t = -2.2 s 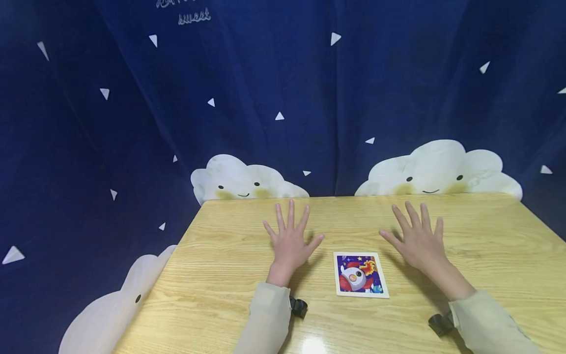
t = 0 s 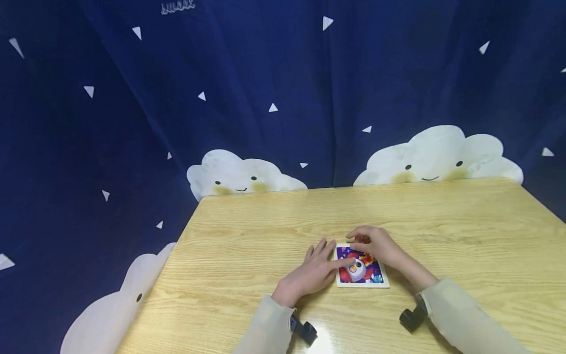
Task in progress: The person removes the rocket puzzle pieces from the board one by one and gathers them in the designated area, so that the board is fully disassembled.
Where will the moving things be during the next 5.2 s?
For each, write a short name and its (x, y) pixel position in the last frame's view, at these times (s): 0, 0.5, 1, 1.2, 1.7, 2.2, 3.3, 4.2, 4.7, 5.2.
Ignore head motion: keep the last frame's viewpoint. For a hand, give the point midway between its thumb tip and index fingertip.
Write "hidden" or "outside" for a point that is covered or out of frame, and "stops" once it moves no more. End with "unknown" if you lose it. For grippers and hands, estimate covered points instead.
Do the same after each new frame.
right hand: (351, 241) (346, 247) (342, 248) (343, 249) (343, 249) (343, 249) (341, 248) (344, 248) stops

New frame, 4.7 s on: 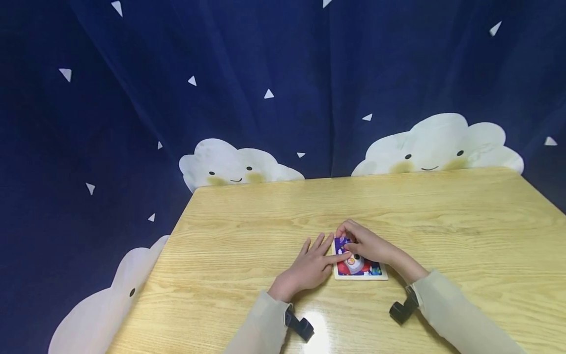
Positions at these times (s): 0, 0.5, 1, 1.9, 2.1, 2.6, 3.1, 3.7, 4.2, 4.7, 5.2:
purple corner puzzle piece: (341, 243) (342, 243) (342, 243) (343, 242) (345, 242) (354, 241) (363, 241) (375, 240) (385, 239) (394, 239) (397, 239)
right hand: (344, 240) (344, 240) (344, 239) (346, 237) (348, 236) (356, 236) (365, 236) (377, 236) (387, 235) (398, 235) (400, 235)

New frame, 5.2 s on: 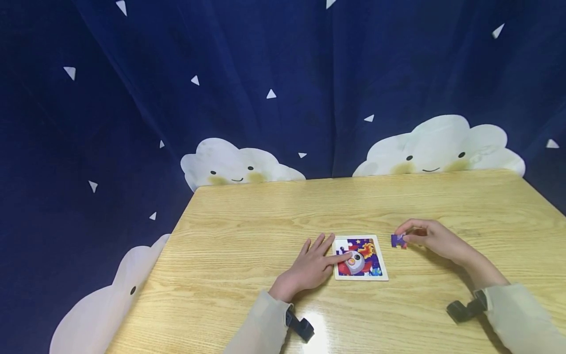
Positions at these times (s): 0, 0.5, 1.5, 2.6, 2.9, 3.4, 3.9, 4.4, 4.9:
right hand: (401, 236) (401, 236) (400, 234) (399, 232) (390, 234) (370, 238) (359, 239) stops

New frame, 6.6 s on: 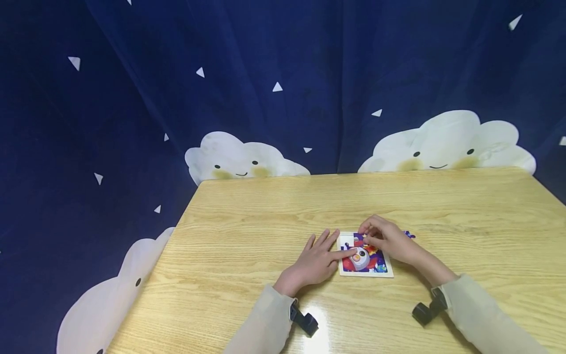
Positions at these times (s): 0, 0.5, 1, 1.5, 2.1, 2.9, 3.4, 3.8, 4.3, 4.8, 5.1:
purple and red edge puzzle piece: (360, 240) (361, 238) (367, 238) (375, 236) (389, 237) (410, 236) (420, 235) (426, 235) stops
right hand: (364, 236) (364, 235) (371, 234) (379, 233) (394, 233) (415, 233) (424, 231) (430, 230) stops

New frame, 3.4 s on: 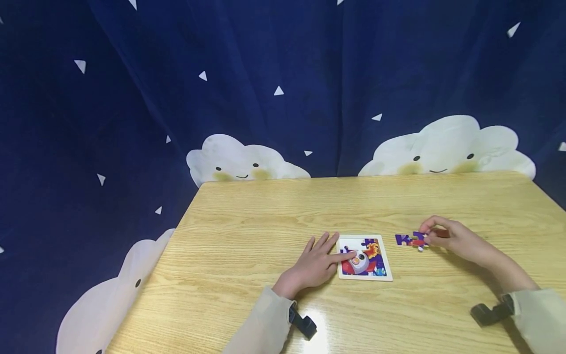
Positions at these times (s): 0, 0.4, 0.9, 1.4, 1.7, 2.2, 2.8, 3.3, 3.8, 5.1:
purple and red edge puzzle piece: (419, 239) (426, 239) stops
right hand: (423, 235) (429, 234) (434, 234) (433, 234) (432, 234) (430, 235) (431, 233) (415, 234) (393, 239) (371, 244)

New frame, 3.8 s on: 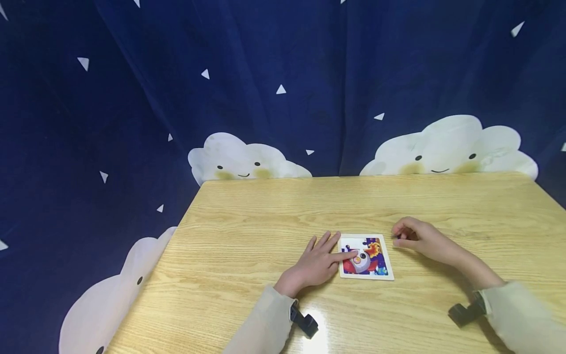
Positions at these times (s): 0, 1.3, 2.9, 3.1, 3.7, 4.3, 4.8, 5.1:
right hand: (395, 239) (372, 244) (375, 242) stops

